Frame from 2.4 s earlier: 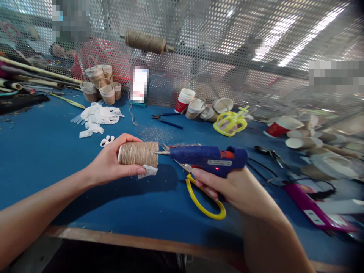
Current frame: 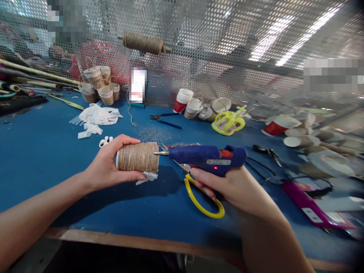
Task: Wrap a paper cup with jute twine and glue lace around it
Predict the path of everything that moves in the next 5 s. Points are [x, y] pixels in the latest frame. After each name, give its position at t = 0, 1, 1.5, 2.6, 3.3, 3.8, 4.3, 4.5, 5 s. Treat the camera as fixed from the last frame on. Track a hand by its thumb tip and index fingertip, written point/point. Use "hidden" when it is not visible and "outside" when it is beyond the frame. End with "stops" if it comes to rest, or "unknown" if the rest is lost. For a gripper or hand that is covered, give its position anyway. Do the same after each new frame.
twine-wrapped paper cup: [138, 158] [136, 153] [141, 162] [136, 151] [134, 149] [149, 156] [148, 163] [147, 166] [138, 171]
blue hot glue gun: [206, 159] [204, 163] [203, 156] [190, 142] [192, 147] stops
white lace strip: [148, 177] [148, 174] [150, 183] [147, 171] [144, 169] [158, 170] [155, 178] [151, 184] [137, 167]
left hand: [144, 174]/[139, 145] [145, 167]/[137, 148] [145, 178]/[141, 149] [144, 165]/[137, 145] [140, 160]/[135, 144] [145, 174]/[149, 141] [149, 182]/[158, 181] [144, 179]/[151, 181] [141, 161]/[134, 161]
right hand: [186, 170]/[197, 180] [183, 173]/[196, 184] [185, 165]/[196, 178] [192, 143]/[195, 149] [151, 170]/[149, 171] [158, 164]/[162, 170] [156, 170]/[159, 176] [152, 174]/[156, 179] [149, 179]/[155, 185]

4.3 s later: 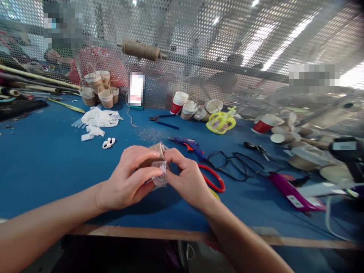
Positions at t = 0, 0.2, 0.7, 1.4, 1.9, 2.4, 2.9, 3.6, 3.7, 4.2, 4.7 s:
twine-wrapped paper cup: [152, 160] [152, 163] [145, 167] [141, 172] [141, 173] [140, 175] [141, 173] [146, 159] [146, 158] [148, 164] [149, 164]
white lace strip: [160, 173] [157, 178] [143, 164] [144, 163] [144, 165] [146, 167] [149, 164] [155, 151] [154, 150] [157, 157] [160, 160]
left hand: [154, 177]/[163, 175] [150, 174]/[157, 175] [148, 158]/[141, 158] [143, 160]/[140, 156] [143, 161]/[141, 157] [147, 161]/[140, 158] [139, 140]/[138, 149] [145, 145]/[156, 159] [142, 141]/[155, 160] [150, 150]/[155, 164] [151, 155]/[151, 163]
right hand: [160, 166]/[163, 172] [156, 170]/[160, 174] [154, 174]/[160, 179] [150, 180]/[161, 187] [149, 183]/[160, 192] [149, 187]/[163, 195] [151, 183]/[160, 190] [163, 165]/[163, 155] [169, 162]/[166, 154] [167, 162]/[160, 162] [172, 160]/[163, 160]

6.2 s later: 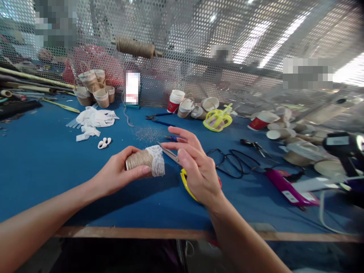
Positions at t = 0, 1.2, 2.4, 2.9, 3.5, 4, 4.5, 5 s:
twine-wrapped paper cup: [145, 162] [143, 159] stops
white lace strip: [157, 160] [155, 155] [150, 152] [139, 155] [144, 157] [146, 156] [146, 154] [151, 158]
left hand: [150, 167]/[144, 159] [149, 166]/[140, 149] [135, 140]/[152, 165] [127, 151]/[147, 150] [131, 164]/[142, 148] [133, 168]/[140, 144] [134, 169]/[139, 143] [140, 176]/[141, 143]
right hand: [176, 151]/[158, 148] [157, 159]/[157, 160] [163, 155]/[160, 154] [172, 144]/[170, 166] [160, 156]/[167, 171] [164, 151]/[163, 174] [162, 151]/[165, 173] [155, 161]/[165, 175]

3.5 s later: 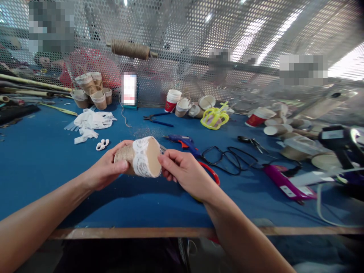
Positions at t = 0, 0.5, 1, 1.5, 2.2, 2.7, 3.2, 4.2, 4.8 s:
twine-wrapped paper cup: [138, 158] [137, 157] [137, 155] [138, 157] [141, 156] [139, 154] [143, 154] [139, 153] [136, 148]
blue hot glue gun: [184, 142] [184, 142] [184, 142] [184, 142] [184, 142] [184, 142] [184, 142] [184, 141] [192, 126]
white lace strip: [141, 157] [143, 156] [142, 154] [147, 157] [153, 153] [146, 153] [150, 161] [150, 167] [146, 163]
left hand: [127, 164]/[139, 148] [130, 168]/[137, 144] [131, 168]/[135, 143] [137, 175]/[137, 143] [144, 170]/[139, 145] [140, 159]/[139, 155] [143, 184]/[145, 184] [141, 158]/[137, 142] [138, 152]/[132, 140]
right hand: [156, 156]/[164, 170] [160, 151]/[160, 173] [158, 150]/[162, 172] [152, 160]/[162, 174] [152, 166]/[153, 165] [149, 166]/[152, 171] [152, 165]/[153, 165] [184, 147]/[193, 150] [183, 142]/[179, 145]

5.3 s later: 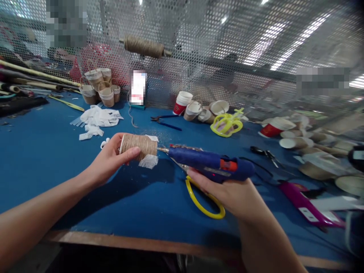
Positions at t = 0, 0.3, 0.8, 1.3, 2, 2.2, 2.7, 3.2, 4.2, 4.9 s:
blue hot glue gun: [208, 163] [205, 164] [207, 164] [207, 161] [216, 159] [215, 158] [214, 160] [211, 165] [218, 158] [220, 160]
white lace strip: [149, 161] [149, 161] [149, 162] [150, 166] [152, 169] [153, 171] [152, 170] [151, 167] [154, 172] [153, 171]
left hand: [142, 147]/[134, 141] [140, 146]/[134, 142] [141, 147]/[134, 142] [142, 150]/[136, 142] [143, 154]/[137, 141] [144, 157]/[138, 141] [142, 156]/[136, 141] [141, 152]/[137, 140] [143, 160]/[138, 141] [142, 159]/[137, 141]
right hand: [187, 171]/[188, 167] [186, 173]/[187, 169] [188, 173]/[189, 169] [188, 171]/[192, 174] [193, 168]/[207, 186] [192, 167]/[208, 186] [193, 169]/[207, 185] [191, 174]/[198, 184] [195, 167]/[211, 187] [194, 168]/[215, 189]

